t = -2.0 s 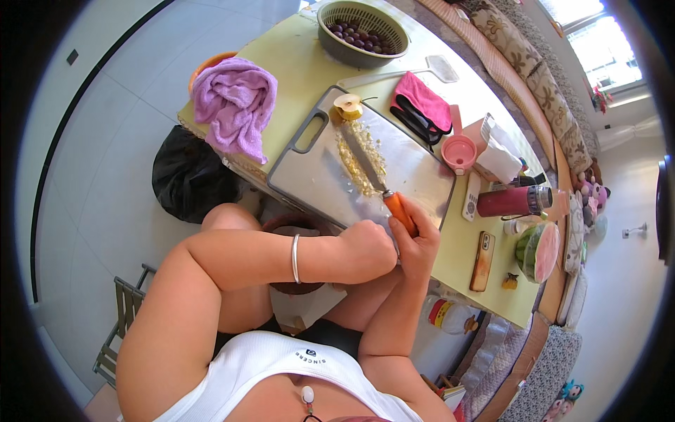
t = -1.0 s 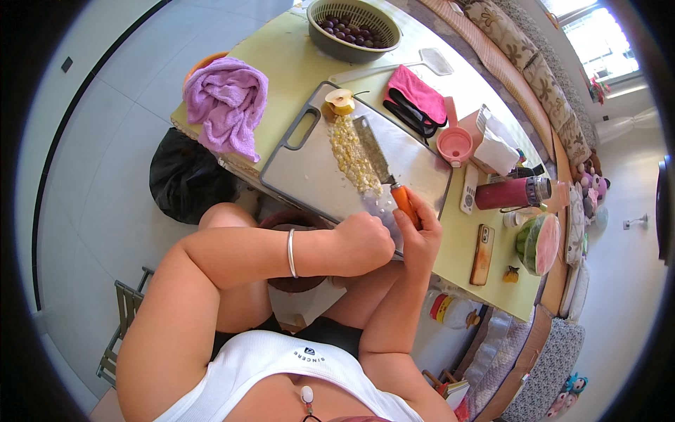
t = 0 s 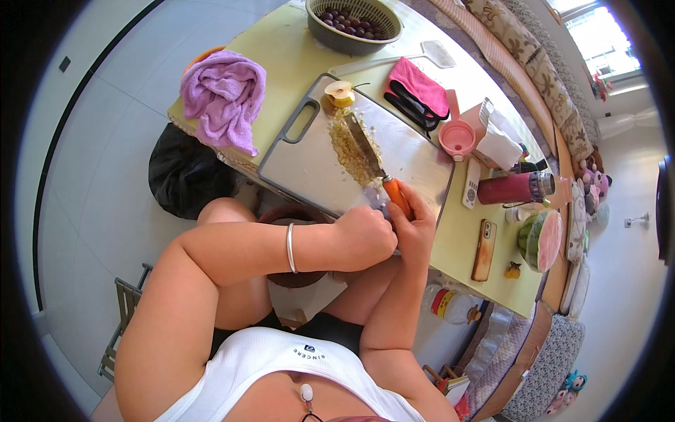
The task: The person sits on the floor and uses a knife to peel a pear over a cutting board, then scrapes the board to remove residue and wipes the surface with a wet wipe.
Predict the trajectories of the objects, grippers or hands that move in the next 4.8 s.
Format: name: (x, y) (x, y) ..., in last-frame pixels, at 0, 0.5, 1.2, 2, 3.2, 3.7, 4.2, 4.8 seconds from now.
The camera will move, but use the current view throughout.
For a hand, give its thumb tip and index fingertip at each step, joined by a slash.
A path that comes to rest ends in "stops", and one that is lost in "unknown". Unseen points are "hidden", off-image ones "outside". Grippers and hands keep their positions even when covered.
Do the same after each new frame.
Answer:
knife with orange handle: (379, 171) (383, 167) (375, 173) (391, 168) (394, 168) (396, 169) (396, 169) (384, 171)

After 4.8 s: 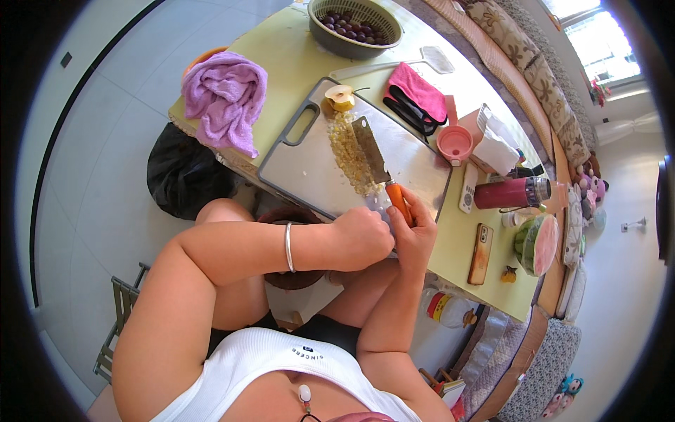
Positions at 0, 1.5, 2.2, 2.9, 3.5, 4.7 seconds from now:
knife with orange handle: (383, 175) (390, 172) (385, 175) (392, 171) (388, 172) (397, 177)
right hand: (395, 209)/(405, 190) (398, 207)/(410, 188) (395, 209)/(406, 189) (398, 208)/(410, 188) (410, 208)/(417, 190) (433, 208)/(430, 194)

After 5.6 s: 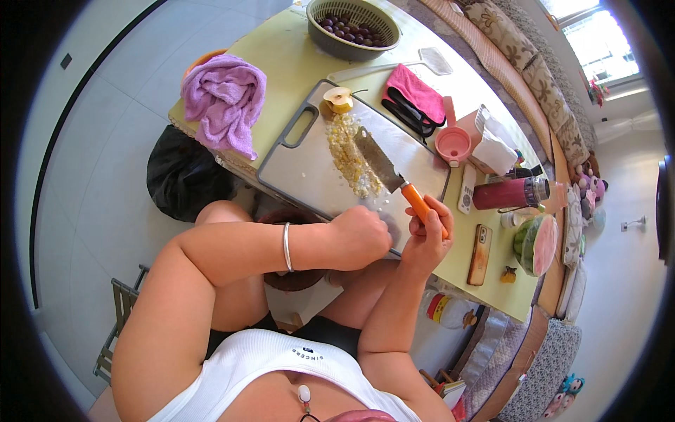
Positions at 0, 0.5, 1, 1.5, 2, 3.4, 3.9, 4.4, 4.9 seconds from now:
knife with orange handle: (397, 179) (392, 179) (403, 178) (398, 179) (391, 179) (406, 183) (383, 189) (397, 183) (385, 184)
right hand: (433, 211)/(429, 198) (430, 210)/(426, 197) (434, 210)/(431, 197) (432, 210)/(429, 197) (428, 209)/(424, 196) (442, 210)/(437, 200) (404, 222)/(402, 213) (401, 214)/(399, 218) (392, 213)/(393, 218)

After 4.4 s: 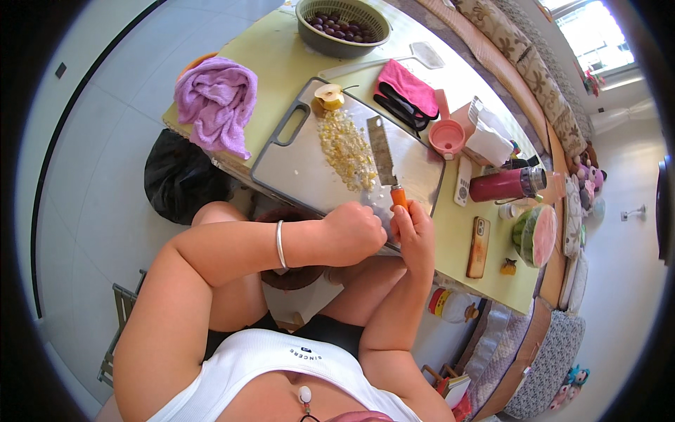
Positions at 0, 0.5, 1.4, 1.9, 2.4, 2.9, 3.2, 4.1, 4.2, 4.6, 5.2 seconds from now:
knife with orange handle: (390, 177) (379, 179) (372, 181) (373, 176) (363, 176) (354, 182) (359, 178) (377, 171) stops
left hand: (368, 247)/(362, 239) (368, 246)/(363, 240) (368, 246)/(360, 241) (366, 245)/(359, 245) (371, 268)/(366, 264) (369, 268)/(364, 264) (366, 264)/(362, 260) (362, 261)/(357, 258) stops
right hand: (395, 208)/(395, 212) (387, 207)/(388, 212) (382, 211)/(384, 210) (381, 209)/(381, 205) (374, 211)/(377, 203) (370, 212)/(373, 204) (372, 209)/(375, 202) (384, 203)/(383, 197) stops

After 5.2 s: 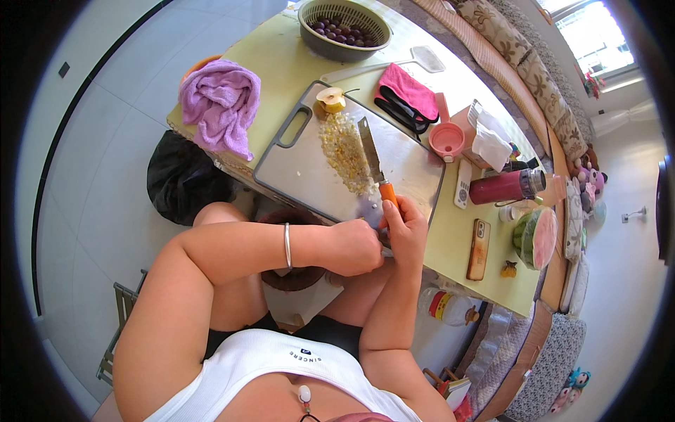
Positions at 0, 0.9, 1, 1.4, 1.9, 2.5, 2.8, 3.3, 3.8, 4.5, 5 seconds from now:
knife with orange handle: (379, 174) (364, 179) (370, 177) (361, 181) (364, 179) (352, 183) (375, 173) (370, 177) (372, 176) (372, 177) (384, 174)
right hand: (388, 203)/(385, 199) (377, 208)/(377, 202) (379, 208)/(379, 200) (374, 209)/(374, 203) (374, 210)/(375, 203) (370, 213)/(372, 206) (382, 206)/(383, 200) (382, 204)/(381, 201) (382, 206)/(379, 200) (384, 204)/(381, 201) (392, 199)/(387, 198)

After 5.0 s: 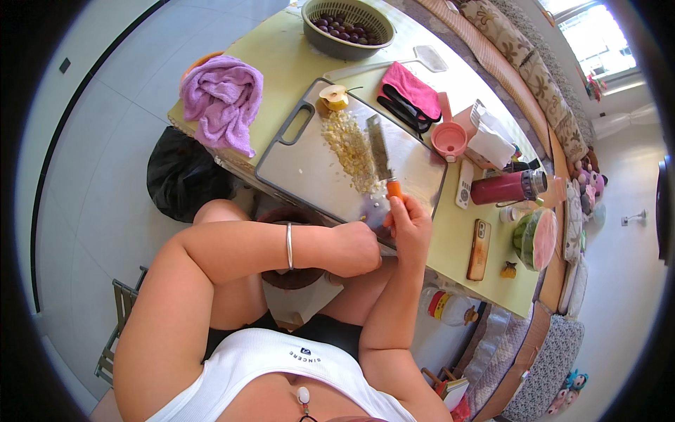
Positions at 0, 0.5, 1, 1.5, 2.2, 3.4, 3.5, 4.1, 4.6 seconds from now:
knife with orange handle: (386, 172) (384, 170) (368, 175) (361, 178) (371, 175) (384, 171) (381, 173) (380, 170) (373, 173)
right hand: (394, 198)/(389, 197) (388, 201)/(384, 197) (378, 204)/(378, 199) (373, 207)/(376, 201) (379, 206)/(380, 200) (390, 202)/(388, 197) (388, 202)/(387, 198) (387, 201)/(385, 197) (381, 204)/(380, 199)

